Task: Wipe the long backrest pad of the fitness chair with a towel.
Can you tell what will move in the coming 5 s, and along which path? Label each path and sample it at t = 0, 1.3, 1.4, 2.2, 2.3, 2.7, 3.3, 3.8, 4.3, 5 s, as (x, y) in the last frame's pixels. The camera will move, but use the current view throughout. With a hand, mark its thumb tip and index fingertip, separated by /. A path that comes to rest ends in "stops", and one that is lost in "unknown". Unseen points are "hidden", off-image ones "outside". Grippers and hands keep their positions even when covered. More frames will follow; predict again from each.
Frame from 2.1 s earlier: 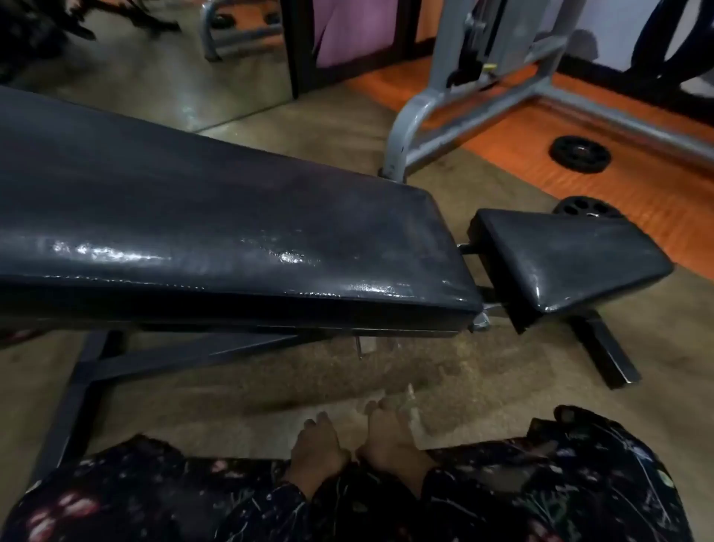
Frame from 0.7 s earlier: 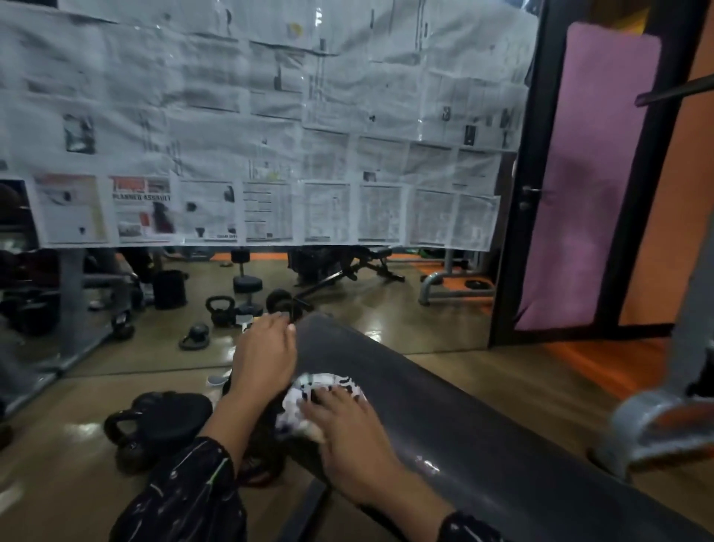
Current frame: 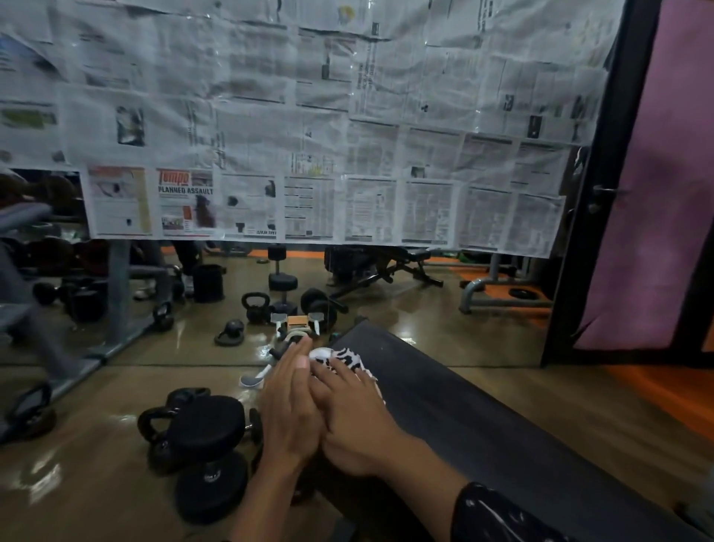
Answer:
white towel with black pattern: (344, 378) (363, 389) (355, 369) (356, 390) (371, 380) (351, 380) (361, 383) (361, 385) (358, 377) (374, 370)
left hand: (297, 360)/(312, 333) (327, 388)/(313, 344) (328, 387)/(312, 343) (329, 389)/(319, 351) (328, 388)/(317, 349) (328, 387)/(317, 351) (331, 389)/(317, 351) (329, 386)/(325, 346) stops
right hand: (307, 404)/(296, 362) (358, 398)/(344, 365) (337, 378)/(328, 351) (347, 401)/(331, 367) (367, 390)/(352, 358) (333, 395)/(318, 361) (357, 393)/(343, 362) (357, 399)/(339, 367) (344, 389)/(330, 358) (374, 379)/(359, 352)

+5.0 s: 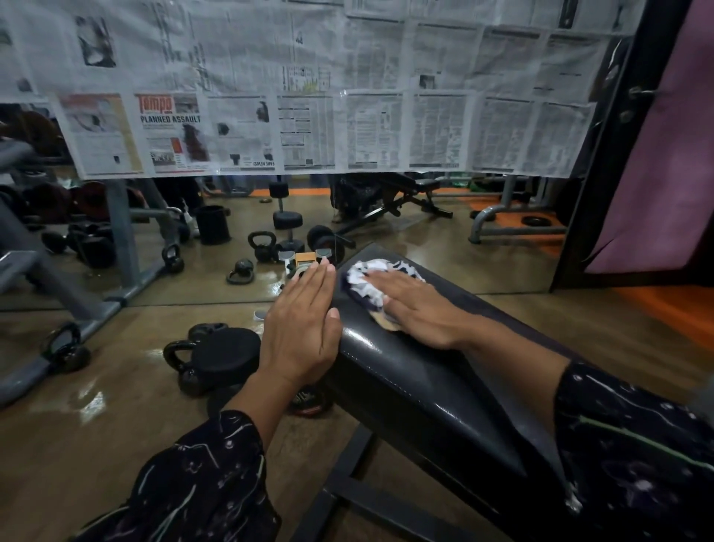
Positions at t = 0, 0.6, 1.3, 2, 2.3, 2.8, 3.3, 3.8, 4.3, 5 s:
white towel with black pattern: (383, 288) (387, 271) (374, 257) (374, 273) (384, 260) (383, 268) (369, 292) (386, 314) (409, 334) (452, 378)
left hand: (334, 304)/(328, 265) (334, 306)/(331, 268) (331, 309)/(328, 266) (331, 309)/(328, 268) (332, 309)/(328, 267) (332, 307)/(326, 266) (332, 306)/(325, 265) (331, 307)/(323, 267) (333, 307)/(325, 270) (373, 296)/(368, 272)
right hand: (383, 296)/(366, 271) (385, 276)/(372, 256) (370, 258)/(362, 243) (373, 281)/(359, 261) (385, 263)/(376, 245) (370, 272)/(361, 254) (344, 299)/(332, 271) (365, 321)/(356, 286) (387, 340)/(377, 300) (434, 388)/(418, 339)

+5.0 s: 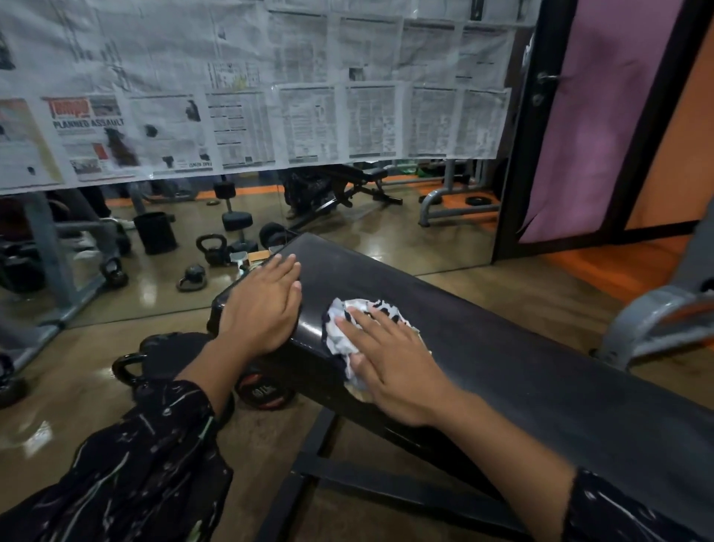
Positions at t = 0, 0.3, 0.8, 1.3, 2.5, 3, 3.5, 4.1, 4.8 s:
white towel with black pattern: (369, 341) (362, 335) (356, 336) (364, 325) (410, 345) (424, 356) (435, 349) (452, 327) (446, 306)
left hand: (299, 280)/(296, 259) (304, 290)/(307, 272) (303, 290)/(306, 271) (303, 289)/(307, 271) (340, 297)/(344, 283) (342, 299)/(346, 285) stops
right hand: (354, 351)/(340, 311) (337, 348)/(328, 307) (328, 349)/(321, 306) (338, 330)/(334, 295) (402, 352)/(383, 318) (415, 361)/(395, 325) (427, 355)/(408, 320) (441, 330)/(429, 305) (429, 304)/(423, 285)

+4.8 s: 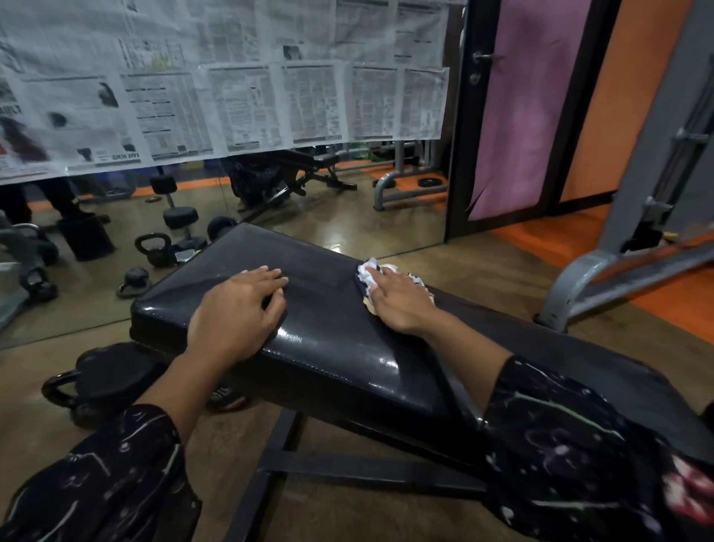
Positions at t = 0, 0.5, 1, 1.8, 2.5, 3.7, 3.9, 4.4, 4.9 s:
white towel with black pattern: (390, 286) (395, 281) (410, 288) (419, 327) (460, 313) (426, 356) (454, 393) (442, 388) (460, 396)
left hand: (278, 289)/(285, 279) (279, 287)/(284, 276) (354, 313)/(356, 302) (371, 339)/(370, 326) stops
right hand: (372, 286)/(368, 267) (380, 276)/(372, 264) (391, 287)/(384, 276) (408, 334)/(395, 304) (449, 312)/(439, 294) (399, 355)/(391, 319) (436, 399)/(417, 352) (418, 392)/(406, 347) (436, 402)/(419, 353)

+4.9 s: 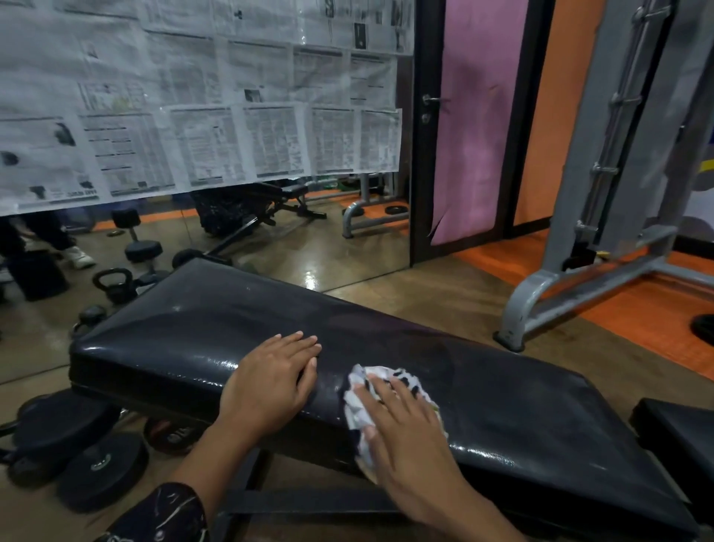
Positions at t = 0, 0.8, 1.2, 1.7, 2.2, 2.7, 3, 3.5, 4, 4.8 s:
white towel with black pattern: (392, 413) (369, 397) (400, 385) (428, 386) (455, 404) (441, 396) (433, 429) (445, 426) (440, 418) (440, 402)
left hand: (312, 362)/(314, 352) (314, 360)/(313, 348) (325, 367)/(324, 355) (376, 372)/(375, 360) (373, 378)/(373, 372) (371, 377)/(370, 370) (372, 373)/(371, 361) (373, 374)/(371, 364) (410, 387)/(410, 361) (489, 443)/(473, 407)
right hand: (370, 421)/(356, 375) (339, 403)/(337, 361) (374, 382)/(369, 350) (402, 382)/(397, 354) (426, 397)/(423, 366) (412, 391)/(409, 360) (410, 430)/(399, 387) (426, 426)/(415, 385) (431, 410)/(414, 377) (643, 452)/(632, 419)

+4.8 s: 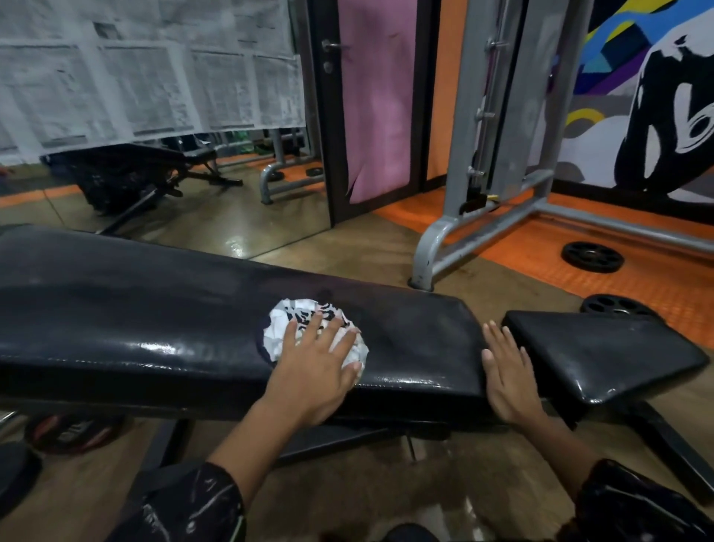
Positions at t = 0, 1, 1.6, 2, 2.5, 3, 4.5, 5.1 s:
white towel with black pattern: (315, 338) (348, 363) (371, 351) (318, 331) (347, 332) (343, 323) (348, 300) (366, 296)
left hand: (356, 364)/(349, 337) (387, 373)/(380, 341) (406, 357)/(395, 324) (358, 336)/(340, 307) (381, 336)/(369, 306) (375, 325)/(365, 297) (375, 301)/(356, 279) (387, 290)/(370, 275)
right hand: (488, 349)/(486, 325) (487, 352)/(481, 328) (486, 353)/(481, 330) (484, 360)/(479, 332) (485, 364)/(480, 340) (478, 363)/(472, 331) stops

